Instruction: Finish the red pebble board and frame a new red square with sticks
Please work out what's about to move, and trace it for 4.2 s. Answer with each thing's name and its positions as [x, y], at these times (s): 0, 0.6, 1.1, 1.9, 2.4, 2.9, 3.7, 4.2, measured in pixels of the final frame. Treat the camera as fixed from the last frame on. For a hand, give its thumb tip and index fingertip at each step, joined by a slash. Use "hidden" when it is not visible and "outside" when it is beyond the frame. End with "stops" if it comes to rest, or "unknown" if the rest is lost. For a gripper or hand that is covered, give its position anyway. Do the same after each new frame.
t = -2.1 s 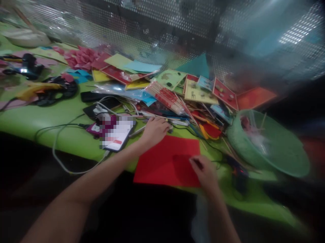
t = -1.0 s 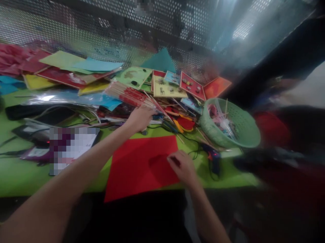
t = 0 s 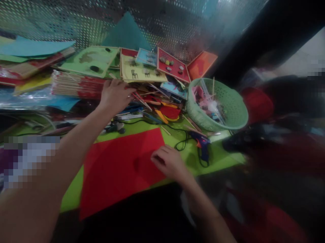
red paper sheet: [123, 169] [123, 169] [123, 169] [123, 169] [123, 169] [123, 169] [132, 168] [114, 222]
red and yellow scissors: [162, 114] [162, 114] [162, 114] [167, 116] [172, 115] [206, 130] [205, 194] [216, 193]
left hand: [134, 94]/[135, 91] [144, 102]/[146, 101] [160, 113]/[162, 113] [155, 100]/[157, 101] [154, 101]/[156, 103] [140, 121]/[140, 119] [123, 143]/[124, 138] [111, 172]/[118, 159]
right hand: [151, 158]/[152, 160] [152, 158]/[152, 160] [154, 155]/[153, 158] [171, 119]/[170, 117] [176, 111]/[179, 118] [223, 138]/[213, 142] [212, 203]/[203, 185] [205, 202]/[213, 177]

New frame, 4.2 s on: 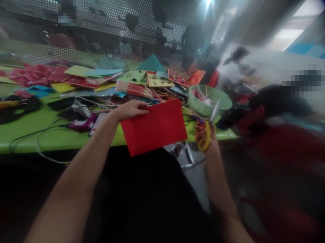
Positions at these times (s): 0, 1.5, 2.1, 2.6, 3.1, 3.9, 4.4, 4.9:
red paper sheet: [154, 127] [142, 108] [146, 116] [148, 118] [149, 118] [149, 120] [149, 121] [148, 122]
red and yellow scissors: [206, 131] [195, 141] [180, 147] [181, 147] [181, 146] stops
left hand: [150, 113]/[151, 114] [150, 118]/[153, 121] [157, 127]/[159, 131] [159, 129]/[162, 133] [160, 129]/[161, 131] [160, 130]/[161, 133] [160, 131]/[162, 132] [161, 132]/[162, 135]
right hand: [199, 132]/[204, 124] [193, 140]/[188, 134] [174, 149]/[174, 142] [175, 148]/[175, 141] [175, 147]/[175, 141] [174, 147]/[176, 143] stops

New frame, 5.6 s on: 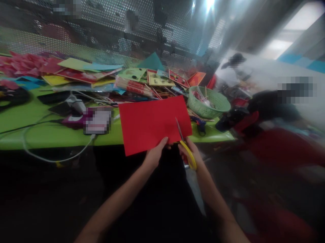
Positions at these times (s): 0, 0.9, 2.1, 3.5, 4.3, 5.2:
red paper sheet: [155, 125] [156, 126] [152, 123] [158, 134] [160, 135] [161, 136]
left hand: [167, 136]/[167, 139] [168, 138]/[169, 141] [165, 138]/[165, 144] [173, 145]/[174, 151] [175, 147]/[177, 154] [176, 150]/[178, 159]
right hand: [177, 145]/[179, 142] [178, 143]/[179, 144] [185, 147]/[177, 145] stops

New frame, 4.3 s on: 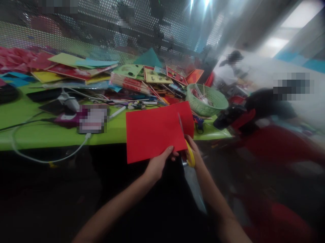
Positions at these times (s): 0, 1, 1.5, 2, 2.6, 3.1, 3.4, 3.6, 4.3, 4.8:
red paper sheet: [158, 133] [159, 135] [161, 136] [156, 135] [144, 128] stops
red and yellow scissors: [187, 144] [188, 142] [189, 141] [187, 139] [180, 117] [173, 103] [170, 102] [173, 104] stops
left hand: [172, 145]/[174, 152] [173, 148]/[176, 157] [174, 151]/[176, 162] [173, 148]/[174, 158] [156, 128]/[164, 139] [159, 138]/[166, 149] [148, 137]/[152, 135] [147, 140]/[150, 131] [144, 132]/[148, 126] [142, 133]/[146, 126]

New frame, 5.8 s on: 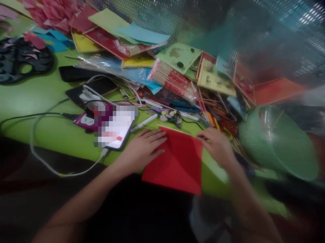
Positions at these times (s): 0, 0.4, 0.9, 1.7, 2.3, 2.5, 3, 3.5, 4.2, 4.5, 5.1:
thin wooden stick: hidden hidden hidden hidden hidden hidden [168, 107] [221, 157] [203, 169] stops
left hand: [163, 150]/[168, 139] [163, 147]/[168, 137] [163, 147]/[169, 133] [162, 147]/[168, 132] [164, 149]/[168, 137] [164, 150]/[168, 138] [164, 151]/[169, 139] [163, 151]/[171, 141] [193, 155]/[198, 148] [193, 156]/[199, 150] [193, 158]/[200, 153]
right hand: [199, 137]/[197, 137] [198, 140]/[195, 140] [200, 139]/[197, 138] [201, 140]/[198, 141] [186, 115]/[182, 116] [172, 107]/[172, 108] [171, 101]/[170, 101] [219, 141]/[225, 129] [203, 156]/[202, 148] [203, 156]/[202, 148] [201, 158]/[203, 150]

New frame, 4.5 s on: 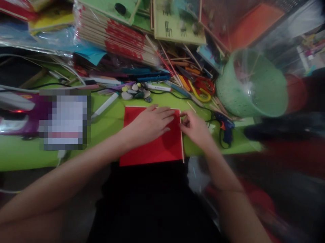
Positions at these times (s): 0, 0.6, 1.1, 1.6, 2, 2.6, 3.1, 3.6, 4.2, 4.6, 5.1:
thin wooden stick: [151, 107] [151, 107] [151, 107] [161, 109] [163, 110] [156, 108] [154, 107] [146, 104] [150, 105] stops
thin wooden stick: [182, 136] [181, 136] [182, 137] [185, 139] [183, 140] [180, 130] [173, 137] [177, 118] [178, 117] [176, 116] [176, 116]
left hand: [169, 127]/[176, 120] [169, 130]/[177, 123] [167, 130]/[176, 121] [158, 109]/[161, 110] [156, 104]/[157, 108] [146, 103]/[148, 103] [145, 112]/[147, 112] [138, 109]/[142, 108] [142, 113]/[146, 112] stops
right hand: [182, 125]/[179, 118] [180, 127]/[180, 119] [187, 133]/[179, 129] [188, 134]/[183, 136] [189, 133]/[185, 136] [186, 129]/[185, 129] [176, 139]/[171, 136] [179, 125]/[178, 126] [179, 120]/[175, 110] [176, 118]/[172, 111] [176, 118]/[172, 111]

